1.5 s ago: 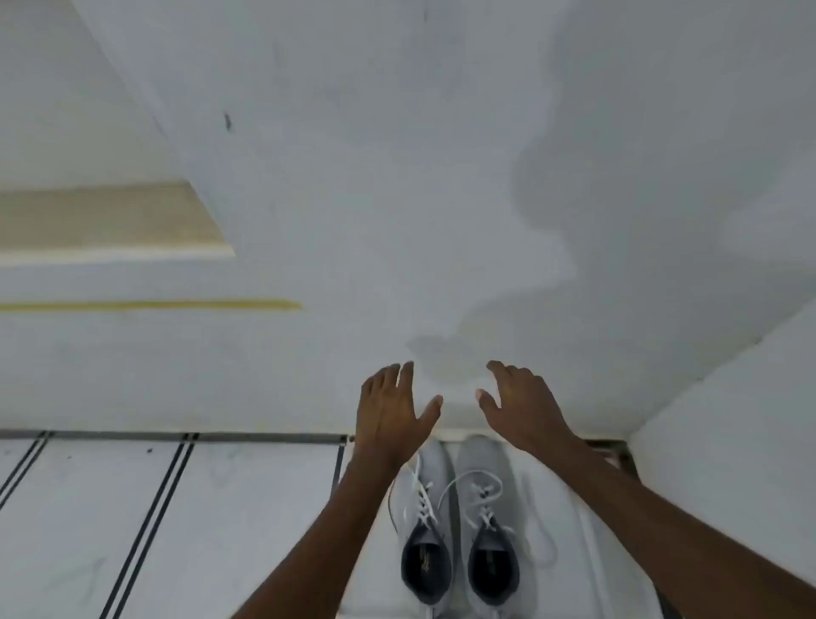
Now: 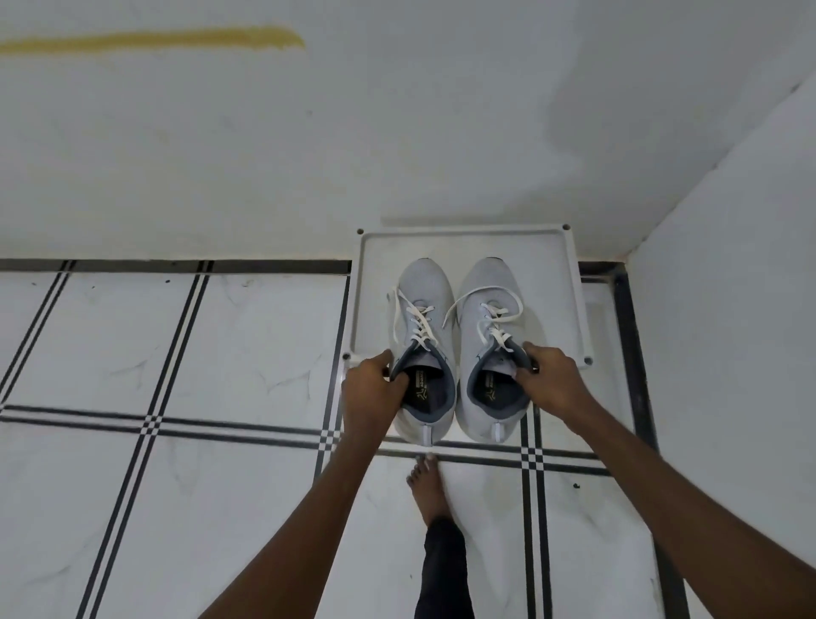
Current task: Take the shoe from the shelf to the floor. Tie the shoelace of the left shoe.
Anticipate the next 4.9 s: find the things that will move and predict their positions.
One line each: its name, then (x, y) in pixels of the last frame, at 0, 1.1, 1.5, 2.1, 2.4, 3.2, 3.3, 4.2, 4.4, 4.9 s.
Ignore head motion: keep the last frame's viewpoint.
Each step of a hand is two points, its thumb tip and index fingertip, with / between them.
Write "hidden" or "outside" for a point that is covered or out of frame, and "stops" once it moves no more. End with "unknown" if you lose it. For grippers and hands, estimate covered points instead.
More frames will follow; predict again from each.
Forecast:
grey sneaker with white laces: (425, 351) (405, 476) (395, 473) (366, 489) (363, 492) (369, 496) (369, 495) (363, 507) (364, 506) (368, 498)
grey sneaker with white laces: (492, 350) (444, 465) (438, 464) (440, 457) stops
left hand: (399, 376)/(390, 382) (394, 485)/(395, 486) (383, 482)/(387, 471) (356, 459)/(362, 463) (327, 462)/(337, 464) (333, 470)/(341, 470) (334, 473)/(331, 466) (335, 460)/(334, 459) (342, 455)/(347, 452) (357, 459)/(357, 458)
right hand: (519, 371)/(522, 371) (458, 482)/(458, 472) (447, 471)/(454, 454) (376, 449)/(374, 450) (393, 441)/(385, 445) (395, 444)/(388, 450) (393, 447)/(398, 441) (388, 453)/(383, 456) (379, 447)/(375, 447) (369, 462)/(384, 466)

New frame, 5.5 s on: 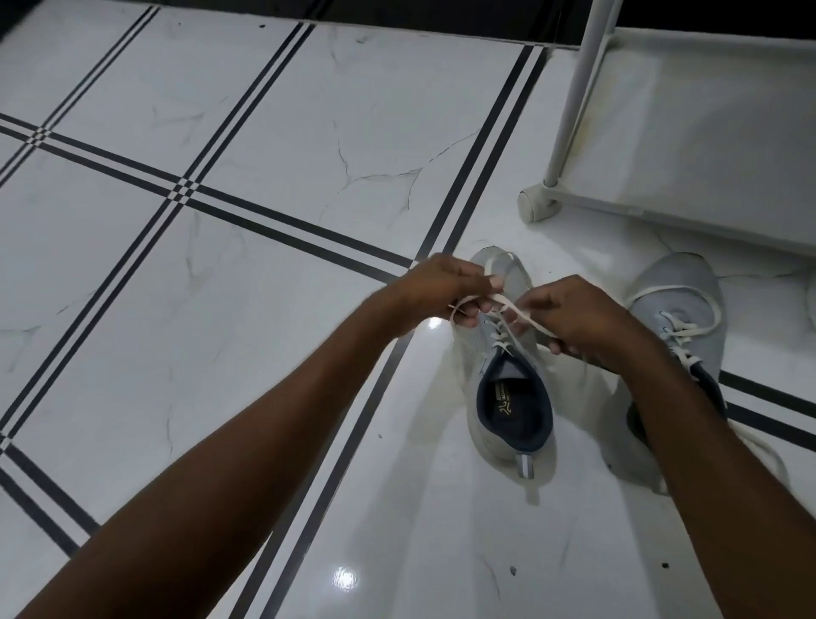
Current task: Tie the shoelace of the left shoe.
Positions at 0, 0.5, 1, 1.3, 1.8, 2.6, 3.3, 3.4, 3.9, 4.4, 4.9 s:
left hand: (499, 284)/(491, 304) (489, 292)/(491, 288) (478, 352)/(475, 331) (487, 353)/(481, 348) (462, 356)/(468, 358) (441, 349)/(441, 355) (498, 335)/(501, 319) (503, 336)/(506, 328) (505, 332)/(515, 338) (506, 344)/(508, 341) (476, 339)/(477, 348)
right hand: (524, 317)/(507, 319) (533, 294)/(518, 304) (553, 350)/(535, 322) (528, 351)/(514, 345) (552, 356)/(546, 360) (559, 368)/(557, 370) (528, 339)/(508, 318) (522, 337)/(506, 317) (518, 339)/(503, 318) (532, 336)/(520, 329) (565, 342)/(559, 347)

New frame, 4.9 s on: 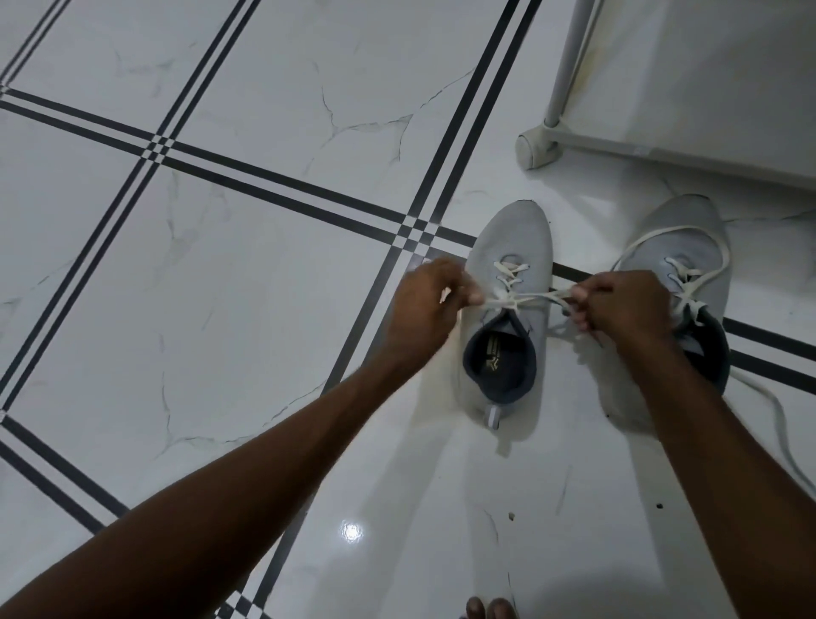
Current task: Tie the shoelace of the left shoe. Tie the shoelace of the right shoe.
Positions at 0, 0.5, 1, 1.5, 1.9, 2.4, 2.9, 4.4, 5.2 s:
grey sneaker with white laces: (506, 310) (503, 309) (499, 312) (480, 317) (528, 307) stops
grey sneaker with white laces: (680, 301) (680, 301) (680, 301) (680, 301) (680, 301) (699, 324) (714, 321) (737, 330) (730, 332)
left hand: (474, 292)/(476, 300) (471, 270)/(487, 279) (477, 290)/(482, 295) (450, 308)/(452, 313) (538, 225)/(545, 235) (675, 310)/(714, 288) (704, 279)/(711, 287) outside/(776, 295) (750, 242)/(760, 243)
right hand: (566, 293)/(560, 298) (549, 277)/(544, 270) (534, 267)/(536, 273) (525, 286)/(516, 286) (608, 264)/(601, 273) (726, 333)/(725, 315) (755, 333)/(743, 339) outside/(785, 252) (733, 257)/(701, 264)

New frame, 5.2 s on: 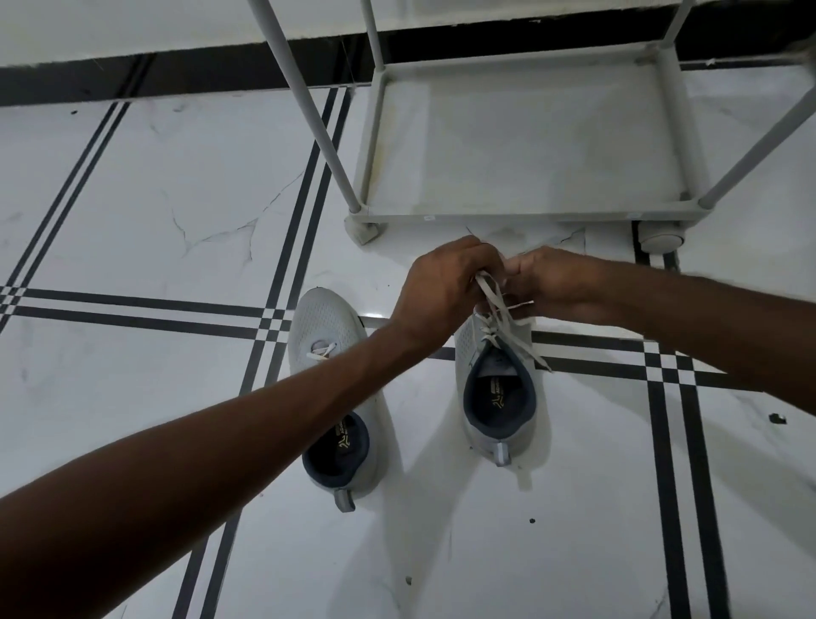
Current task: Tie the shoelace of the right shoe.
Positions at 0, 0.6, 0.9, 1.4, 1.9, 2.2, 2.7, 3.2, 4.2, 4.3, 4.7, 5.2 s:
grey sneaker with white laces: (495, 356) (493, 351) (495, 351) (494, 350) (490, 351) (490, 353) (491, 364) (493, 373) (489, 365) (490, 365) (489, 362) (496, 362)
left hand: (488, 281)/(495, 281) (378, 268)/(394, 279) (464, 334)/(464, 312) (454, 329)/(451, 329) (462, 352)/(473, 342) (459, 345)/(468, 344) (450, 365)/(457, 365) (445, 347)/(448, 359) (482, 335)/(499, 332) (488, 330)/(502, 336) (497, 337)/(495, 343) (485, 337)/(481, 332)
right hand: (490, 293)/(477, 301) (541, 277)/(555, 297) (527, 321)/(503, 311) (525, 331)/(524, 332) (536, 341)/(518, 320) (518, 347)/(507, 345) (539, 374)/(520, 369) (535, 361)/(532, 368) (503, 329)/(487, 319) (499, 329)/(489, 320) (503, 336)/(499, 328) (503, 339)/(495, 342)

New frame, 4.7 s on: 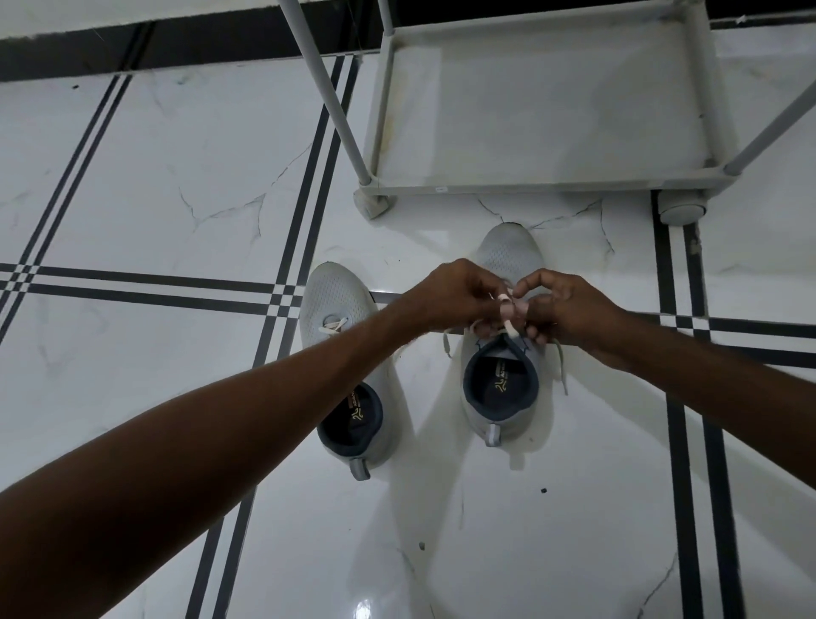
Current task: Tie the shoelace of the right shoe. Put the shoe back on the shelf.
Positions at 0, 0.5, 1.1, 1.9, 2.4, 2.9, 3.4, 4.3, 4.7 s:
grey sneaker with white laces: (352, 389) (352, 389) (352, 389) (352, 389) (352, 389) (337, 364) (329, 344) hidden hidden
grey sneaker with white laces: (504, 333) (510, 334) (510, 331) (509, 331) (509, 321) (487, 321) (446, 331) hidden hidden
left hand: (511, 309)/(509, 315) (498, 310)/(494, 305) (474, 293)/(478, 303) (487, 311)/(481, 328) (455, 289)/(473, 301) (348, 423)/(320, 396) (346, 403)/(345, 387) unknown
right hand: (516, 309)/(513, 300) (517, 311)/(508, 315) (531, 276)/(525, 272) (521, 299)/(523, 296) (512, 270)/(517, 288) (490, 364)/(510, 327) (470, 372)/(478, 321) unknown

